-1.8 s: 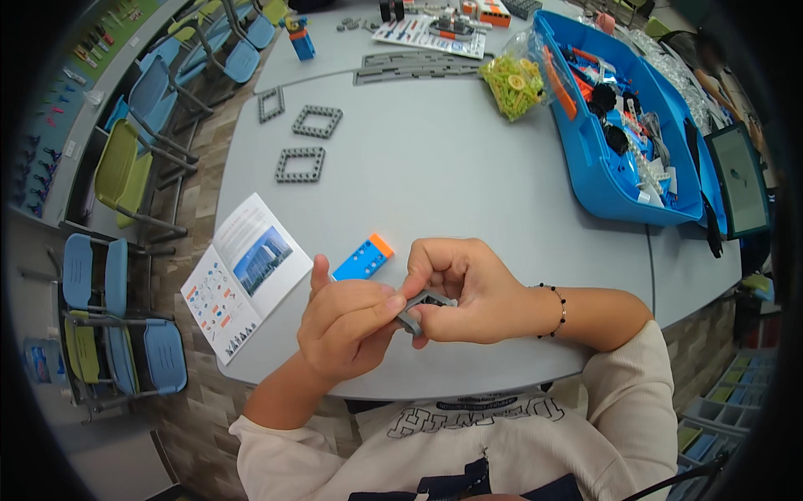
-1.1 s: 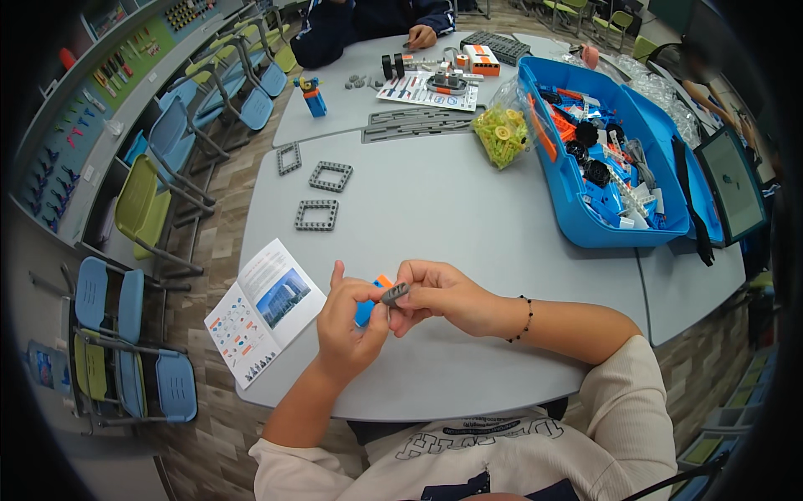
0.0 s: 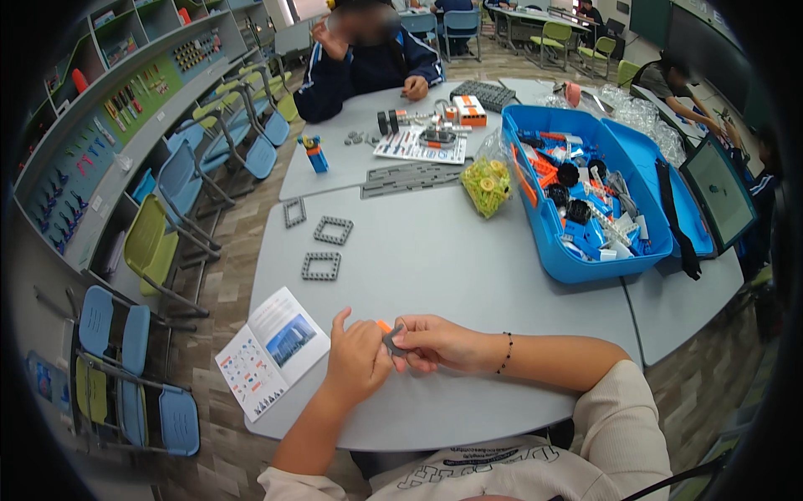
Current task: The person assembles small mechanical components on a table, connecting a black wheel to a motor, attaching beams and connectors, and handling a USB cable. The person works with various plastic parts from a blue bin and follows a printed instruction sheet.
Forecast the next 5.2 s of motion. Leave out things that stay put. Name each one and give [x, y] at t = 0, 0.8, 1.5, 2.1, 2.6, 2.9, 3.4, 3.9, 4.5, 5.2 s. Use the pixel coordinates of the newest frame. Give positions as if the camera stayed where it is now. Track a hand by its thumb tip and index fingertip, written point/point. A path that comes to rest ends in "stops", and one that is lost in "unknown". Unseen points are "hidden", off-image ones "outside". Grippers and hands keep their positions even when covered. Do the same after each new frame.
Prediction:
gray U-shaped connector with yellow-green pin: [394, 341] [397, 340] [406, 337] [404, 337] [403, 335] [399, 323] [398, 305] [356, 300] [362, 311] [361, 309]
left hand: [382, 348]/[379, 350] [386, 340]/[387, 341] [391, 339]/[388, 337] [390, 340]/[387, 345] [383, 339]/[380, 335] [392, 342]/[383, 331] [385, 321]/[389, 326] [352, 309]/[356, 316] [354, 316]/[354, 329] [357, 318]/[360, 322]
right hand: [396, 336]/[400, 344] [394, 335]/[398, 345] [401, 342]/[403, 333] [400, 345]/[398, 334] [402, 338]/[394, 327] [408, 331]/[390, 314] [409, 323]/[396, 312] [422, 285]/[420, 246] unknown

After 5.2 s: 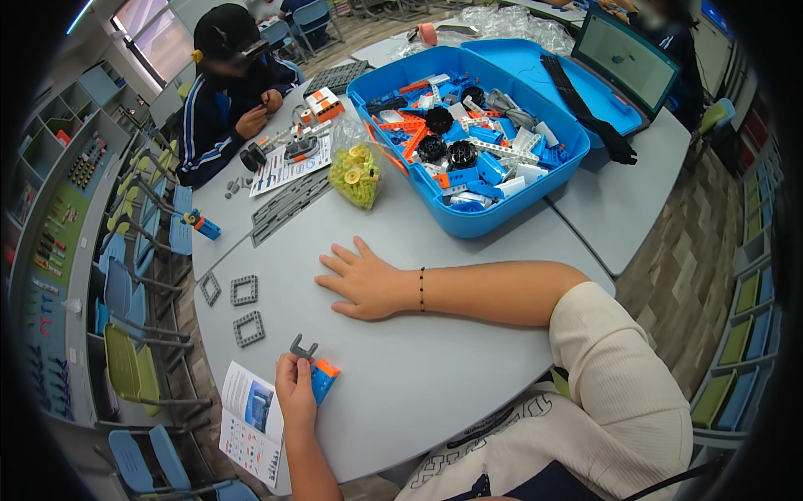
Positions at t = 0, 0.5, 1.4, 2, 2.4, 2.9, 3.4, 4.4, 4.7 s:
gray U-shaped connector with yellow-green pin: [302, 349] [306, 351] [303, 361] [299, 360] [289, 394] [309, 407] [308, 397] [337, 410] [329, 399]
coiled black USB cable: [386, 105] [386, 105] [393, 106] [356, 134] [306, 358] [313, 365] [307, 339] [325, 380] [317, 374]
left hand: [302, 359]/[308, 361] [306, 361]/[310, 366] [303, 374]/[307, 378] [298, 372]/[304, 375] [288, 406]/[295, 380] [306, 418]/[315, 388] [299, 411]/[320, 382] [329, 416]/[327, 410] [325, 412]/[320, 401]
right hand: [338, 308]/[322, 278] [356, 276]/[322, 247] [401, 112]/[403, 106] [362, 130]/[339, 131] [317, 370]/[288, 336] [317, 379]/[297, 346] [320, 362]/[291, 312] [341, 412]/[290, 344] [340, 399]/[290, 339]

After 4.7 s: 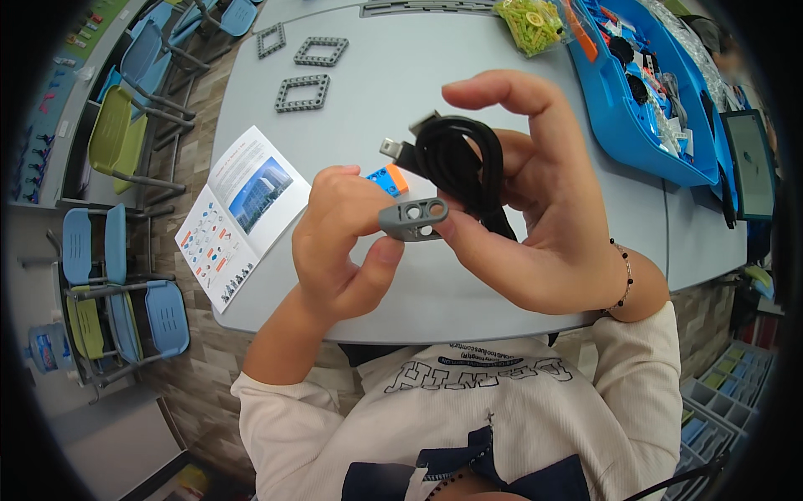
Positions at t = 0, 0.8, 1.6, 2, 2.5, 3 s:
coiled black USB cable: [459, 167] [458, 151] [443, 156] [439, 161] [438, 169] [436, 173]
left hand: [394, 236]/[398, 216] [392, 232]/[397, 215] [395, 228]/[403, 205] [394, 227]/[403, 204] [397, 234]/[397, 210] [396, 236]/[400, 199]
right hand: [454, 225]/[455, 94] [451, 215]/[449, 86] [443, 209]/[437, 95] [442, 215]/[429, 108] [433, 213]/[433, 116] [427, 218]/[429, 121]

